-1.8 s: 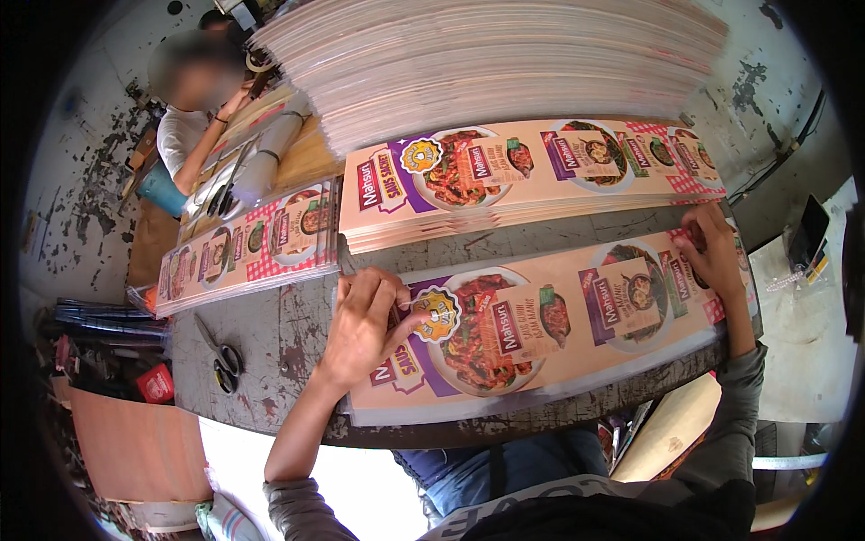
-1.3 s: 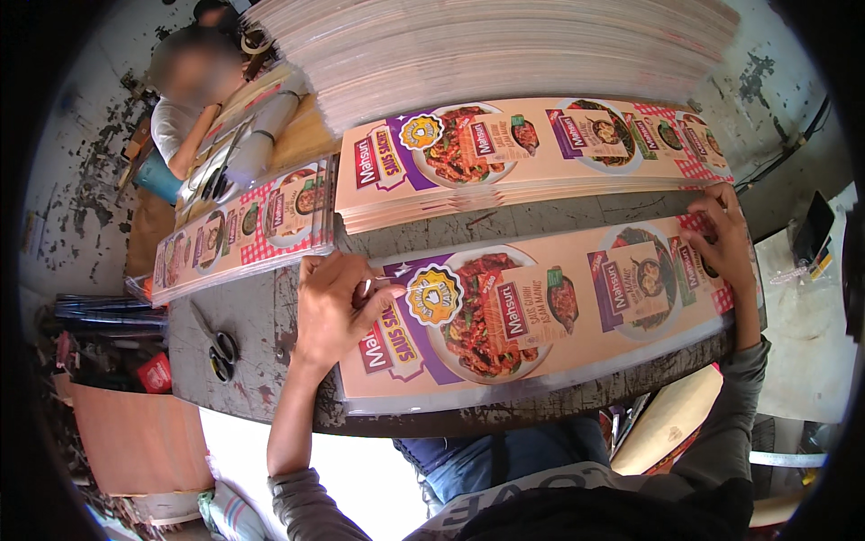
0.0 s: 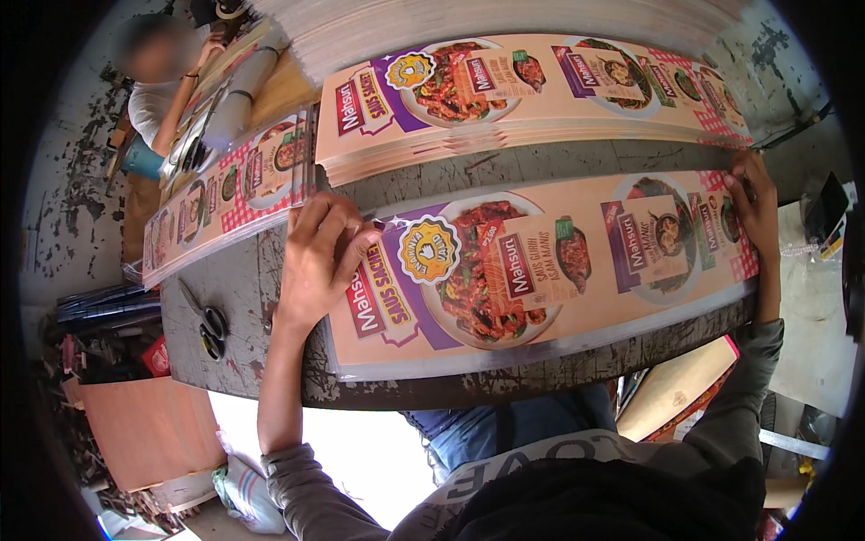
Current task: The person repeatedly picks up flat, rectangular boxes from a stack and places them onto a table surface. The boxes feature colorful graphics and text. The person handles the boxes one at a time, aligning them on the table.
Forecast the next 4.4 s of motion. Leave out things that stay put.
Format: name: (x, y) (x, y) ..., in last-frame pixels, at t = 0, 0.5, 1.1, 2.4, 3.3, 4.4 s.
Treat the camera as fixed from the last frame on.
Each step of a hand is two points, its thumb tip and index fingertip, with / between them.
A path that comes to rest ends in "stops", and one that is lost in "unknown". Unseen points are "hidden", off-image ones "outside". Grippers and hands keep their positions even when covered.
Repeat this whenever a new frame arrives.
printed Mahsuri card in clear sleeve: (561, 261) (560, 271) (560, 271) (589, 265) (268, 124) (225, 187)
left hand: (374, 233)/(354, 227) (374, 232)/(351, 227) (362, 230)/(340, 226) (215, 254)/(318, 173) (192, 215)/(202, 185) (192, 208)/(163, 231)
right hand: (732, 175)/(738, 174) (731, 171)/(737, 174) (743, 168)/(746, 171) (801, 174)/(798, 184) (662, 38)/(662, 31) (634, 104)/(638, 66)

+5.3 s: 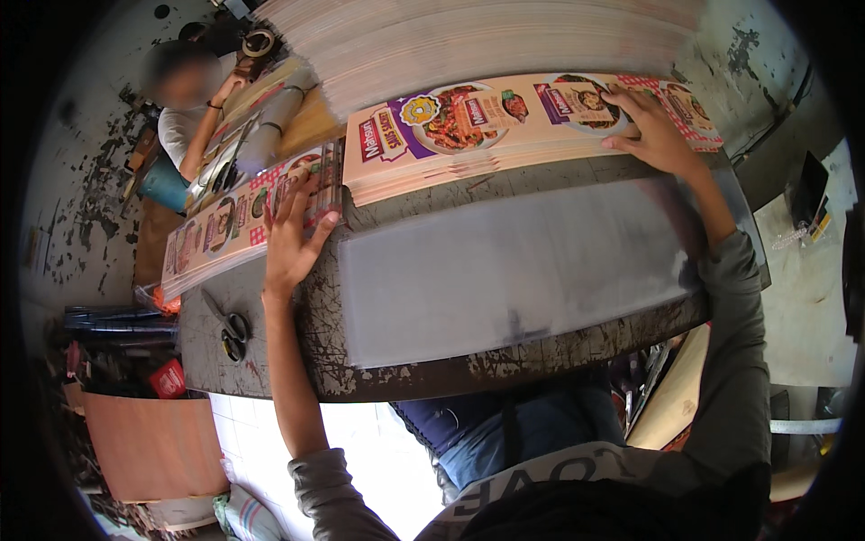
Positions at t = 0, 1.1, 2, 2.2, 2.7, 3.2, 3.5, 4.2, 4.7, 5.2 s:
printed Mahsuri sauce card: (527, 112) (527, 124) (534, 132) (535, 135) (534, 141) stops
left hand: (339, 214)/(317, 174) (348, 202)/(359, 177) (456, 262)/(438, 217) (453, 263)/(438, 214) (449, 265)/(447, 219) (448, 259)/(447, 233) (451, 263)/(452, 238) unknown
right hand: (609, 141)/(607, 95) (629, 145)/(636, 123) (627, 137)/(634, 78) stops

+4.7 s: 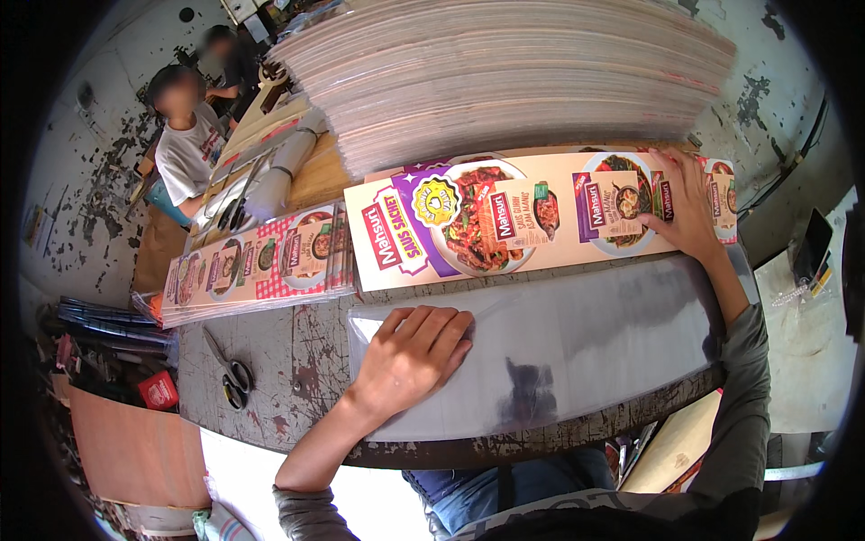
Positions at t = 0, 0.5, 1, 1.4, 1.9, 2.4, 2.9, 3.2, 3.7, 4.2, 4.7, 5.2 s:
printed Mahsuri sauce card: (549, 211) (548, 210) (548, 212) (548, 211) (550, 209) (548, 210) (559, 227) (558, 220) (554, 202) (435, 182) (462, 205) (501, 227)
clear plastic sleeve: (554, 350) (553, 351) (553, 352) (553, 351) (554, 350) (554, 350) (554, 354) (554, 355) (565, 355) (554, 357) (557, 360) (552, 369)
right hand: (640, 216)/(656, 151) (642, 215)/(656, 151) (642, 216)/(658, 148) (644, 214)/(657, 151) (644, 215)/(656, 151) (644, 214)/(658, 151) (655, 209)/(687, 157) (655, 201)/(681, 156) (643, 152)/(667, 114) (494, 141)/(527, 120) (509, 160)/(557, 140) (582, 195)/(610, 182)

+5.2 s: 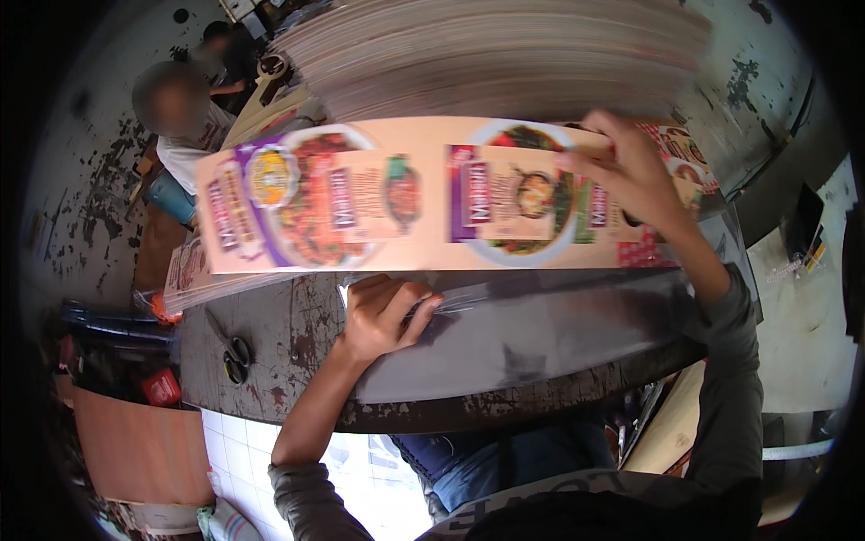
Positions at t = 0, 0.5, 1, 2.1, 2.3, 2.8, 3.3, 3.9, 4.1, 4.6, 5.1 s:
printed Mahsuri sauce card: (487, 193) (562, 217) (560, 212) (572, 210) (571, 211) (572, 210) (569, 214) stops
left hand: (435, 297)/(423, 295) (397, 293)/(378, 276) (357, 300)/(348, 280) (349, 296)/(353, 298) stops
right hand: (560, 161)/(588, 149) (651, 165)/(666, 174) (656, 153)/(670, 167) (666, 152)/(682, 173) (666, 151)/(681, 171) (667, 153)/(683, 172) (661, 155)/(683, 174) stops

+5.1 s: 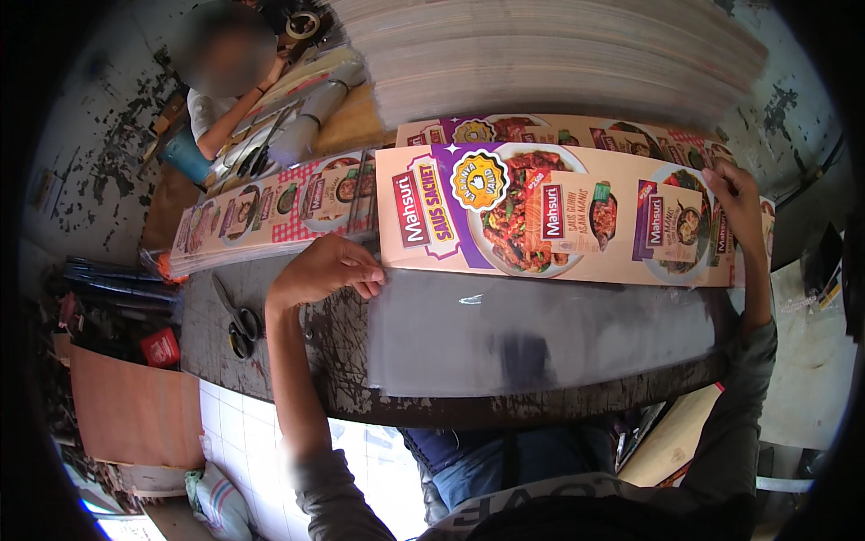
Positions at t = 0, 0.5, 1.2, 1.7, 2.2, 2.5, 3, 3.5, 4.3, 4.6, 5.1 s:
printed Mahsuri sauce card: (608, 216) (611, 216) (614, 215) (611, 214) (604, 220) (602, 221) (598, 224) (596, 226) (594, 228) (593, 229) (592, 247)
right hand: (704, 171)/(719, 191) (708, 171)/(725, 192) (710, 168)/(724, 193) (708, 169)/(724, 189) (699, 172)/(711, 182) (692, 170)/(706, 182) (686, 174)/(698, 187) (679, 179)/(686, 186) (679, 180)/(689, 189) (676, 181)/(683, 190) (675, 190)/(688, 201)

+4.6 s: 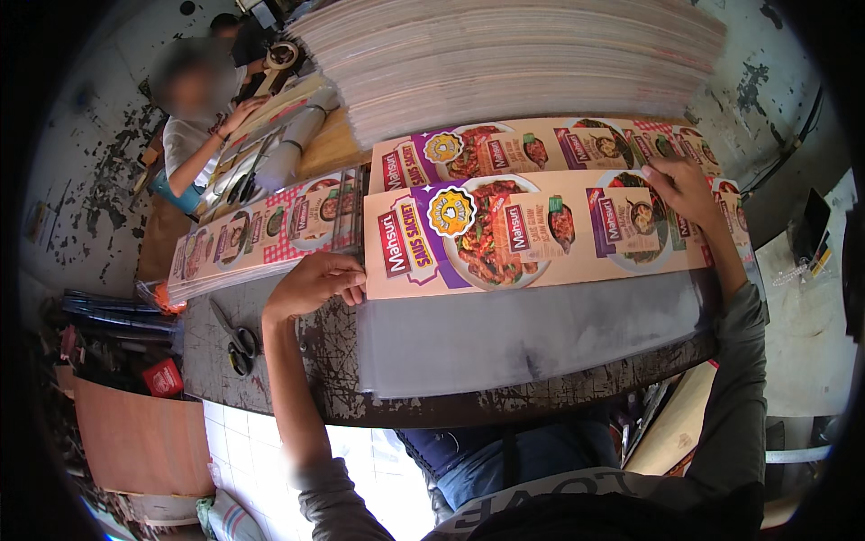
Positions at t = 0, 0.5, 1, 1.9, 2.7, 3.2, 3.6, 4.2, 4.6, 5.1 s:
printed Mahsuri sauce card: (568, 226) (569, 243) (568, 248) (568, 256) (567, 259) (569, 260) (569, 255) (566, 254) (569, 263) (568, 262)
left hand: (363, 279)/(365, 286) (362, 279)/(365, 286) (383, 244)/(365, 222) (443, 278)/(422, 230) (437, 275)/(424, 225) (431, 275)/(423, 230) (430, 268)/(422, 229) (423, 262)/(416, 231) (427, 268)/(418, 233) (427, 268)/(418, 231)
right hand: (645, 170)/(654, 177) (645, 178)/(660, 187) (667, 190)/(667, 164) (661, 228)/(670, 190) (660, 226)/(668, 194) (660, 225)/(668, 195) (677, 220)/(681, 192) (688, 216)/(690, 191) stops

